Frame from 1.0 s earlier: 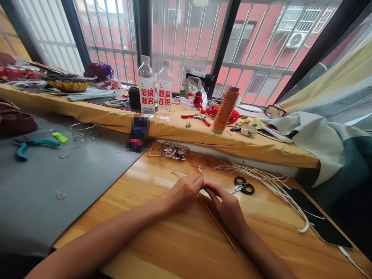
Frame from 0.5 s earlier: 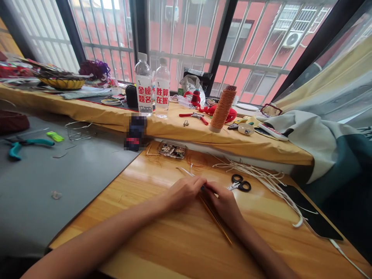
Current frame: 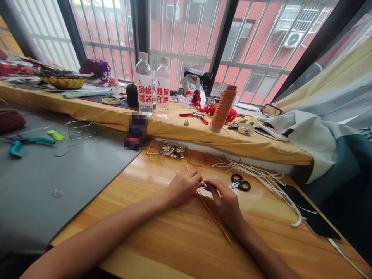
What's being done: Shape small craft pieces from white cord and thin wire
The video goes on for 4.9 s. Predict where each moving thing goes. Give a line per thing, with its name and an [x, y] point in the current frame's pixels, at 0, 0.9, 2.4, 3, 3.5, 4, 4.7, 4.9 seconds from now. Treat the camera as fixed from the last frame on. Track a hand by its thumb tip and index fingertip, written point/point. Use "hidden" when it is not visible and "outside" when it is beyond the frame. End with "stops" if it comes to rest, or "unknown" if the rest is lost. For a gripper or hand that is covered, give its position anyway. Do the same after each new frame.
short white cord with thin wire: [203, 184] [207, 182] [205, 180] [207, 181] [210, 181] [213, 182] [208, 176] [207, 179]
right hand: [209, 186]/[204, 183] [212, 178]/[207, 177] [213, 179]/[209, 177] [214, 180]/[209, 178] [221, 176]/[218, 178] [228, 173]/[227, 178] [217, 175]/[214, 174] [215, 176]/[210, 175]

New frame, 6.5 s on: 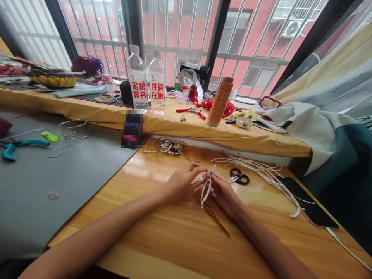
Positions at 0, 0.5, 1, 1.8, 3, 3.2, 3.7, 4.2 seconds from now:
short white cord with thin wire: [208, 186] [207, 187] [207, 177] [205, 174] [208, 179] [203, 174] [203, 184] [202, 186]
yellow tweezers: [215, 215] [215, 215] [215, 215] [215, 215] [215, 215] [215, 215] [212, 216] [205, 223]
left hand: [202, 181]/[206, 172] [204, 190]/[209, 185] [201, 185]/[207, 183] [202, 178]/[197, 179] [201, 183]/[203, 182] [199, 177]/[199, 177] [201, 171]/[203, 170] [197, 166]/[199, 172]
right hand: [210, 174]/[207, 177] [208, 174]/[201, 174] [209, 172]/[205, 172] [211, 173]/[209, 169] [209, 173]/[205, 170] [206, 175]/[203, 169] [202, 178]/[201, 184] [199, 180]/[199, 179]

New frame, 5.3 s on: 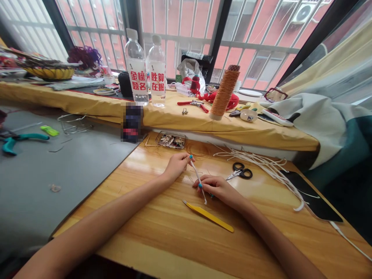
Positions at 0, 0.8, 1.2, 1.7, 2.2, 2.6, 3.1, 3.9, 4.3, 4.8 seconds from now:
short white cord with thin wire: [198, 177] [194, 175] [197, 174] [200, 174] [198, 171] [205, 181] [207, 187] [206, 187] [209, 180] [209, 182]
left hand: [193, 155]/[194, 161] [193, 153]/[194, 160] [196, 155]/[196, 162] [196, 157]/[197, 164] [192, 155]/[194, 161] [200, 163]/[202, 167] [204, 183]/[209, 181] [204, 188]/[203, 187] [205, 185]/[209, 182] [204, 181]/[208, 182]
right hand: [200, 185]/[198, 195] [215, 163]/[217, 178] [209, 169]/[211, 179] [206, 174]/[205, 172] [200, 184]/[203, 193] [208, 169]/[204, 172] [207, 175]/[204, 173] [207, 175]/[210, 177] [210, 170]/[212, 174] [210, 170]/[210, 176]

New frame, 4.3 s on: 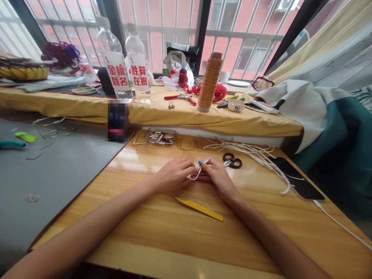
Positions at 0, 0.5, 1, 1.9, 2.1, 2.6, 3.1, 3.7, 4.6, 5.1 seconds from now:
short white cord with thin wire: [198, 172] [198, 174] [193, 171] [194, 174] [194, 174] [193, 174] [191, 173] [191, 171] [191, 164] [191, 163]
left hand: [194, 177]/[198, 175] [193, 173]/[197, 174] [193, 169]/[196, 169] [193, 163]/[194, 165] [193, 164]/[194, 165] [191, 163]/[192, 162] [192, 162]/[190, 162] [193, 161]/[193, 160] [192, 160]/[194, 159] [192, 159]/[190, 160]
right hand: [198, 162]/[202, 166] [198, 162]/[200, 168] [196, 165]/[193, 167] [193, 172]/[193, 180] [193, 172]/[192, 180] [192, 170]/[186, 177] [189, 173]/[187, 181] [192, 169]/[190, 175] [193, 172]/[190, 178] [194, 168]/[191, 175]

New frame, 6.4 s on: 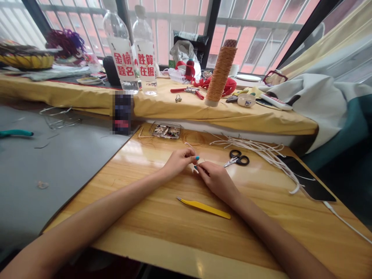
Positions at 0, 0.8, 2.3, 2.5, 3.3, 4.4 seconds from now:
short white cord with thin wire: [196, 163] [206, 164] [205, 156] stops
left hand: [200, 157]/[196, 160] [201, 171]/[209, 166] [201, 167]/[201, 168] [201, 166]/[201, 166] [201, 162]/[200, 163] [199, 164]/[201, 164]
right hand: [198, 168]/[197, 175] [206, 160]/[204, 158] [203, 162]/[205, 165] [203, 162]/[206, 166] [200, 163]/[202, 168] [202, 162]/[199, 162]

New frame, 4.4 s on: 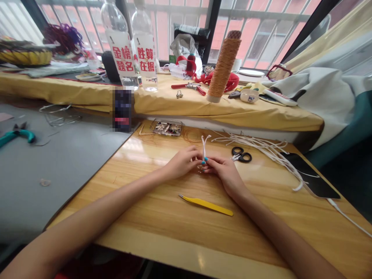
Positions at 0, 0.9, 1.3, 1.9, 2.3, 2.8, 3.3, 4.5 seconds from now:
short white cord with thin wire: [205, 153] [204, 154] [205, 155] [203, 155] [204, 153] [204, 153] [198, 153] [207, 163]
left hand: [201, 161]/[203, 162] [201, 161]/[203, 163] [202, 163]/[204, 166] [202, 162]/[199, 166] [201, 160]/[200, 164] [199, 160]/[210, 156] [198, 159]/[202, 156] [199, 156]/[200, 157]
right hand: [204, 159]/[201, 159] [203, 161]/[199, 161] [204, 162]/[199, 163] [203, 162]/[199, 162] [204, 160]/[200, 159] [203, 161]/[200, 160] [205, 161]/[201, 161] [213, 157]/[213, 158]

